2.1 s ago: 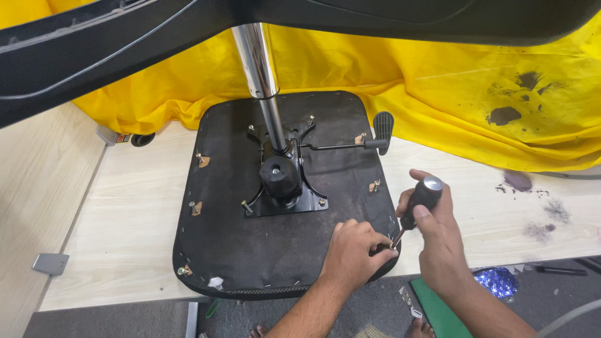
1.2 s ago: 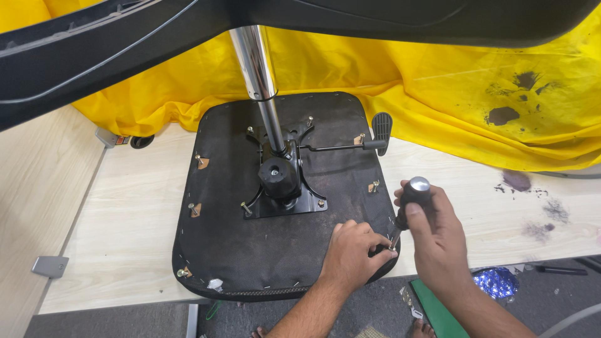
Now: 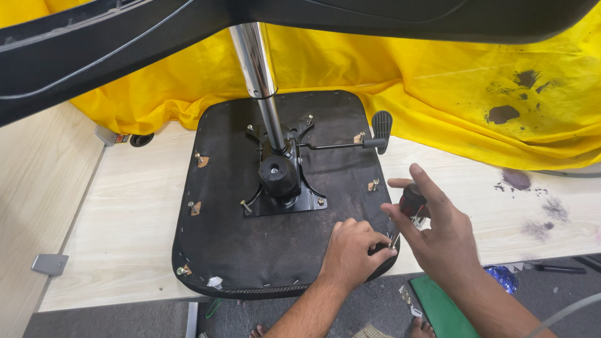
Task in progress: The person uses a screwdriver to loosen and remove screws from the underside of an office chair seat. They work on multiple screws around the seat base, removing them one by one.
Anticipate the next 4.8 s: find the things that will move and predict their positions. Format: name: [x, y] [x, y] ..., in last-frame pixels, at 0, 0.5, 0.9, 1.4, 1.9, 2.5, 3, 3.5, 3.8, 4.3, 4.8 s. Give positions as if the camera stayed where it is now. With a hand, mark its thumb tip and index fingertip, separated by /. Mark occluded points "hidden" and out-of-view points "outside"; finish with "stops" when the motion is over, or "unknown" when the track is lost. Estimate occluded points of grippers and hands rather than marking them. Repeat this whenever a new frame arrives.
right hand: [385, 214]/[416, 163] [392, 216]/[409, 175] [396, 216]/[413, 176] [393, 218]/[418, 173] [392, 217]/[411, 175] [393, 218]/[413, 177] [397, 223]/[419, 180] [402, 224]/[402, 181] [389, 216]/[406, 177] [395, 216]/[418, 176] [402, 220]/[426, 175]

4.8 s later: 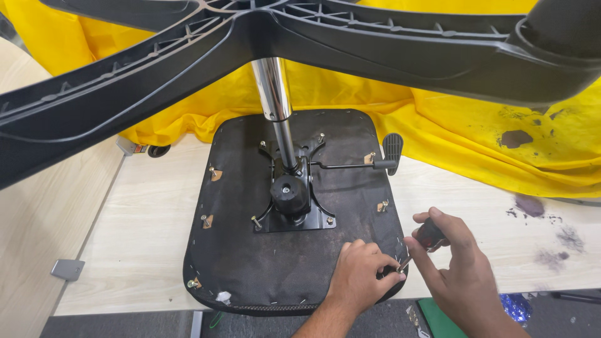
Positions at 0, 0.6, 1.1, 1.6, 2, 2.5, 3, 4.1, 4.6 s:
right hand: [410, 247]/[436, 206] [403, 244]/[417, 204] [407, 244]/[425, 205] [409, 248]/[427, 207] [407, 247]/[431, 208] [404, 247]/[422, 207] [408, 244]/[427, 204] [416, 251]/[428, 206] [404, 253]/[418, 216]

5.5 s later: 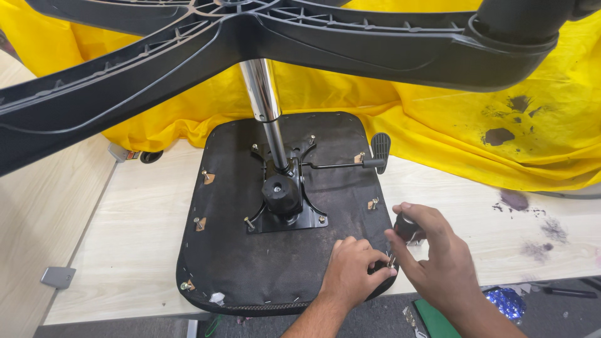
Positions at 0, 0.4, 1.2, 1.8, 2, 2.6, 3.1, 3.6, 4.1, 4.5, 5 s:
right hand: [392, 237]/[406, 200] [390, 239]/[407, 204] [391, 242]/[403, 205] [405, 231]/[421, 199] [408, 240]/[414, 206] [391, 241]/[417, 199] [393, 238]/[407, 202] [399, 245]/[418, 201] [391, 239]/[401, 204] [390, 239]/[405, 200] [394, 243]/[404, 206]

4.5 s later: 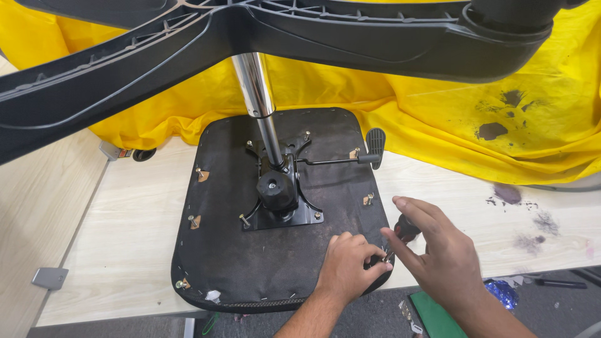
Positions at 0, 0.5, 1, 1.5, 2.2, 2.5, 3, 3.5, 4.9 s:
right hand: [385, 234]/[400, 194] [389, 238]/[398, 201] [395, 239]/[401, 198] [384, 238]/[398, 199] [388, 240]/[402, 203] [400, 240]/[406, 203] [386, 239]/[401, 200] [396, 236]/[407, 201] [388, 233]/[399, 199]

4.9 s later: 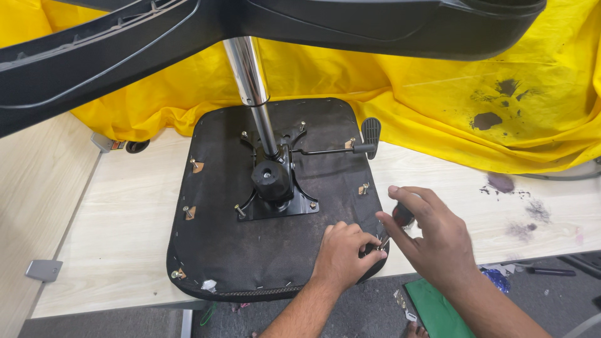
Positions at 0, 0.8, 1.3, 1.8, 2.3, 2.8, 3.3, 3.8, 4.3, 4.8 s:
right hand: [383, 219]/[394, 184] [384, 221]/[399, 181] [384, 225]/[392, 186] [388, 230]/[388, 189] [383, 219]/[391, 183] [397, 219]/[400, 181] [392, 225]/[391, 188] [376, 218]/[384, 183] [381, 222]/[390, 188] [390, 216]/[389, 181]

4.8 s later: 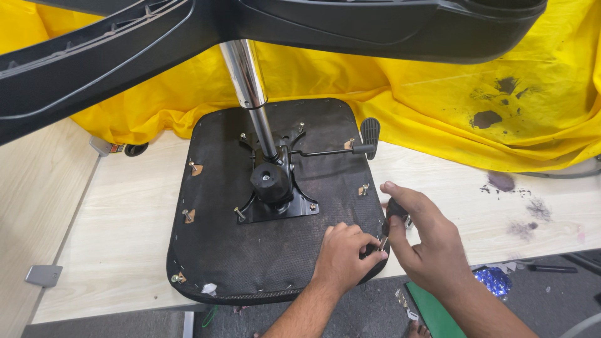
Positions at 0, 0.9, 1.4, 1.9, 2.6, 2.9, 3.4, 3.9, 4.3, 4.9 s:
right hand: [390, 220]/[389, 184] [388, 228]/[391, 188] [378, 226]/[385, 192] [385, 221]/[395, 189] [379, 225]/[387, 190] [376, 224]/[387, 190] [387, 228]/[387, 191] [376, 228]/[380, 193] [380, 226]/[387, 188] [396, 228]/[396, 192]

